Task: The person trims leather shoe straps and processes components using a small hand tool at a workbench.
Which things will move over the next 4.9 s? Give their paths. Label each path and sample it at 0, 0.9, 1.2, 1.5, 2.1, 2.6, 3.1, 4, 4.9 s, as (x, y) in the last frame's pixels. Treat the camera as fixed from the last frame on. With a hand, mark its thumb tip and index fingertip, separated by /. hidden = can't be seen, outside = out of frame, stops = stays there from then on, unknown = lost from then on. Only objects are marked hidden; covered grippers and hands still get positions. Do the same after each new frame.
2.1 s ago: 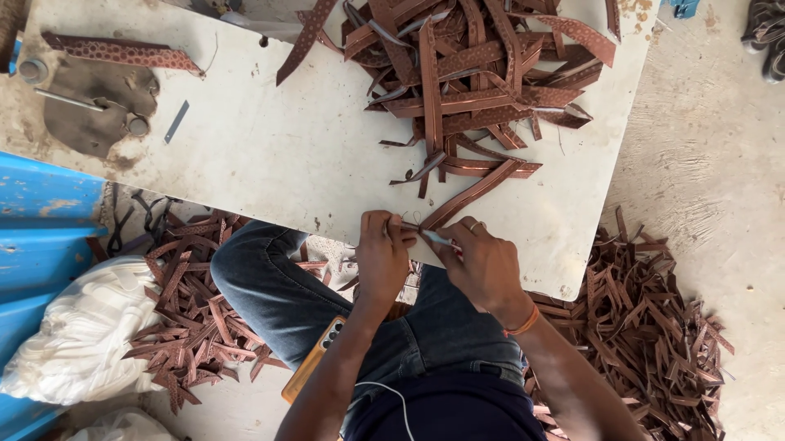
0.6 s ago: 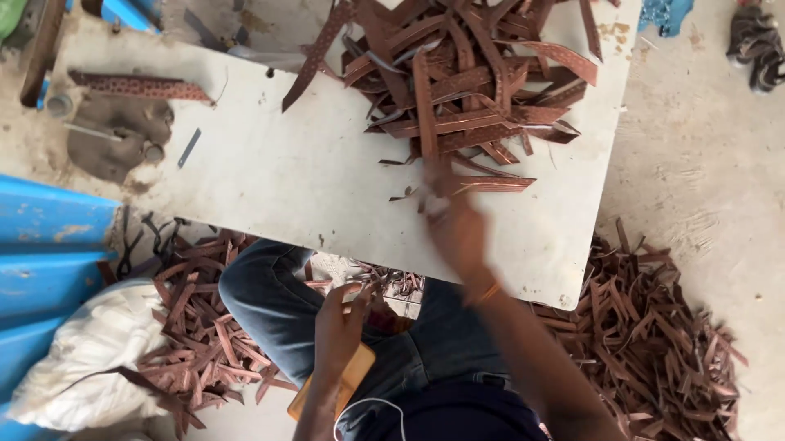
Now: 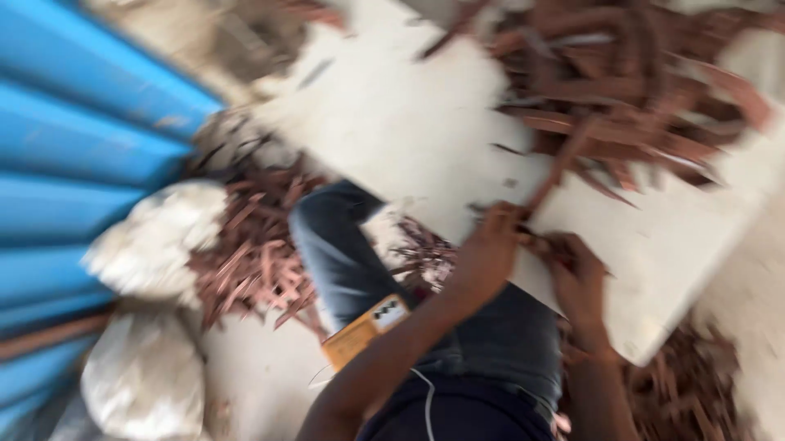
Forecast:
red-handled thread snips: (552, 251) (536, 253) (541, 257) (554, 273) (545, 269) (528, 261) (534, 260) (546, 268) (522, 247)
brown V-shaped leather strap: (548, 181) (548, 194) (557, 200) (561, 198) (534, 198) (534, 199) (538, 198) (550, 201) (546, 202)
left hand: (518, 240)/(519, 218) (509, 248)/(503, 221) (521, 247)/(516, 229) (522, 246)/(517, 237) (505, 246)/(499, 240) (506, 247)/(499, 243) (507, 246)/(504, 239) (506, 242)/(506, 234) (501, 241)/(499, 235)
right hand: (542, 246)/(542, 240) (534, 254)/(540, 233) (524, 256)/(545, 244) (526, 270)/(559, 253) (527, 273)/(547, 238) (527, 263)/(527, 243) (531, 264)/(529, 244) (540, 261)/(547, 240) (527, 257)/(522, 242)

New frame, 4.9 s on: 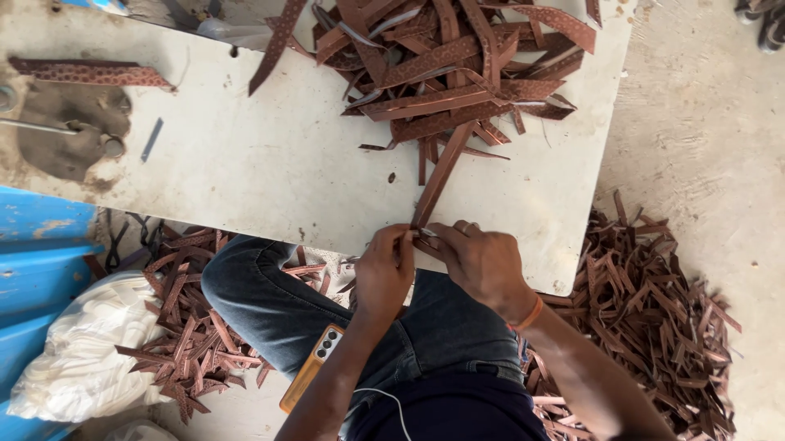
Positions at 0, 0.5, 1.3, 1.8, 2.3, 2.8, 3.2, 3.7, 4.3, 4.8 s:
red-handled thread snips: (429, 234) (449, 248) (445, 244) (446, 239) (440, 242) (446, 245) (447, 244) (447, 244) stops
brown V-shaped leather strap: (439, 181) (446, 182) (447, 184) (446, 182) (451, 187) (458, 187) (462, 187) (450, 184) stops
left hand: (410, 234)/(406, 229) (422, 235)/(417, 230) (424, 238)/(421, 235) (419, 236)/(415, 232) (423, 239)/(417, 239) (428, 236)/(421, 241) (423, 239)/(418, 236) (424, 238)/(420, 235) (419, 235)/(413, 233) (434, 246)/(427, 241)
right hand: (436, 243)/(429, 229) (440, 252)/(447, 232) (446, 250)/(453, 241) (446, 246)/(454, 242) (445, 246)/(449, 241) (453, 249)/(466, 254) (447, 251)/(458, 244) (449, 250)/(454, 241) (449, 247)/(450, 243) (447, 241)/(455, 239)

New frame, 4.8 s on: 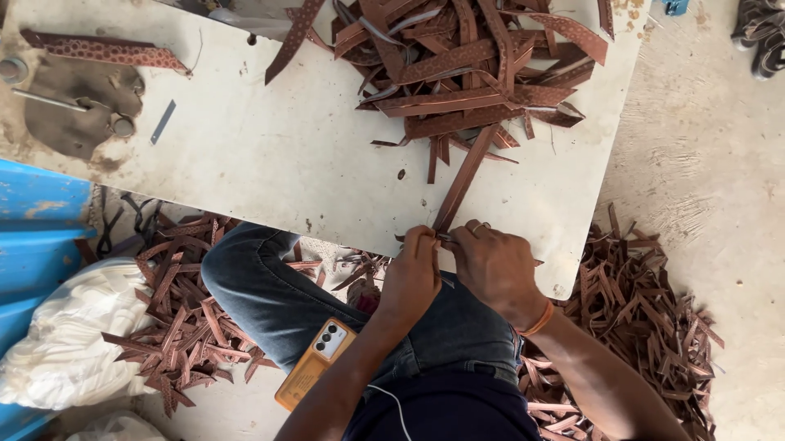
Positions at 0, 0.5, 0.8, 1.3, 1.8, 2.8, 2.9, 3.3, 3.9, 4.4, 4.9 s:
red-handled thread snips: (448, 240) (449, 244) (449, 242) (443, 236) (457, 273) (505, 138) (498, 144) (499, 224) (485, 266) (450, 219) (440, 217)
brown V-shaped leather strap: (460, 185) (464, 188) (462, 188) (465, 184) (466, 217) hidden hidden hidden hidden hidden hidden
brown V-shaped leather strap: (440, 100) (440, 100) (440, 100) (440, 100) (440, 100) (425, 124) (415, 124) (441, 166) (429, 173) (418, 180) (420, 186)
left hand: (437, 247)/(432, 242) (424, 236)/(420, 235) (417, 232)/(418, 232) (423, 232)/(418, 234) (392, 240)/(400, 237) (388, 285)/(389, 273) (377, 276)/(379, 263) (369, 252)/(384, 241) (421, 227)/(409, 215) (410, 243)/(404, 230) (393, 259)/(407, 234)
right hand: (451, 242)/(460, 241) (452, 250)/(459, 245) (447, 248)/(459, 249) (446, 242)/(460, 240) (456, 271)/(461, 266) (488, 134)/(509, 112) (489, 147)/(502, 124) (481, 218)/(486, 214) (462, 255)/(469, 244) (436, 220)/(452, 217) (430, 218)/(441, 213)

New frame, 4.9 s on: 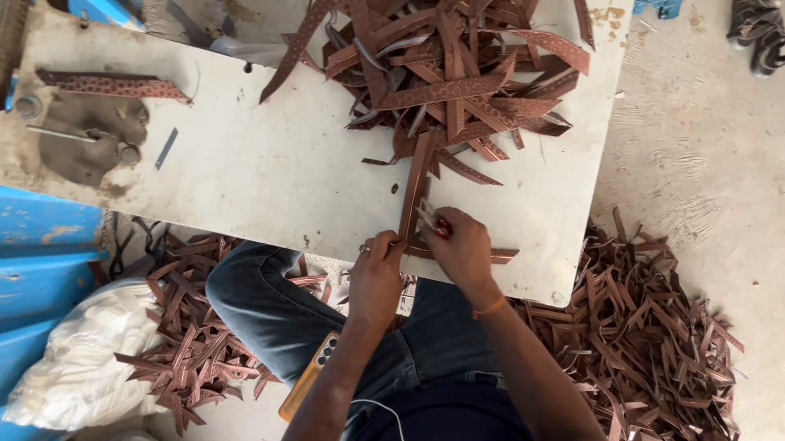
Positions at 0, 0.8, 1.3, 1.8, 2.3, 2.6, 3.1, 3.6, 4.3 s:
red-handled thread snips: (435, 223) (455, 257) (467, 259) (440, 243) (433, 243) (437, 243) (433, 241) (439, 241) (444, 242)
brown V-shaped leather strap: (415, 194) (425, 189) (427, 186) (429, 188) (427, 187) (430, 187) (429, 186) (436, 185) (442, 187)
left hand: (392, 266)/(404, 241) (415, 252)/(417, 240) (412, 241)/(413, 240) (416, 242)/(415, 242) (419, 246)/(417, 243) (418, 245)/(413, 242) (419, 252)/(414, 243) (425, 246)/(420, 244) (430, 247)/(425, 247)
right hand: (425, 224)/(436, 219) (442, 255)/(447, 241) (443, 257)/(450, 226) (448, 254)/(445, 242) (446, 251)/(442, 238) (449, 250)/(445, 240) (442, 248)/(436, 236) (453, 248)/(448, 237) (455, 248)/(452, 237)

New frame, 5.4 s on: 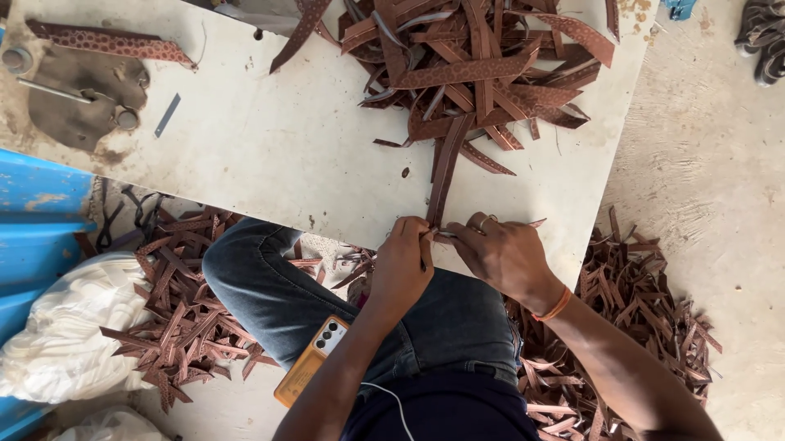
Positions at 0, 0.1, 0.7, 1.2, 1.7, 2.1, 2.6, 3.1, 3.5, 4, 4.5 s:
red-handled thread snips: (445, 233) (444, 232) (446, 236) (445, 234) (442, 232) (460, 241) (457, 241) (454, 239) (456, 241) (443, 236) (444, 238)

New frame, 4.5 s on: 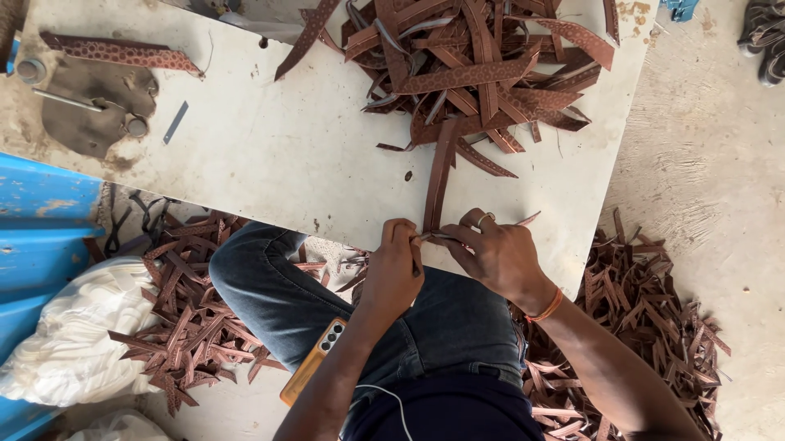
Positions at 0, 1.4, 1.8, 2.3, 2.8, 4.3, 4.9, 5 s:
red-handled thread snips: (446, 239) (439, 237) (504, 253) (495, 237) (483, 215) (469, 246) (408, 238) (397, 245)
brown V-shaped leather strap: (439, 180) (447, 181) (476, 205) (165, 374) hidden hidden hidden hidden
brown V-shaped leather strap: hidden hidden hidden (465, 130) (445, 148) (415, 182) (426, 168) (427, 173)
left hand: (420, 242)/(412, 235) (404, 238)/(405, 238) (315, 249)/(328, 231) (364, 276)/(351, 258) (382, 266)/(383, 256) (407, 232)/(403, 221) (402, 239)/(410, 213) (407, 242)/(414, 217)
right hand: (448, 244)/(447, 232) (441, 244)/(443, 234) (490, 248)/(492, 244) (371, 270)/(364, 252) (458, 194)/(460, 184) (454, 244)/(465, 233) (423, 255)/(416, 235) (408, 254)/(409, 243)

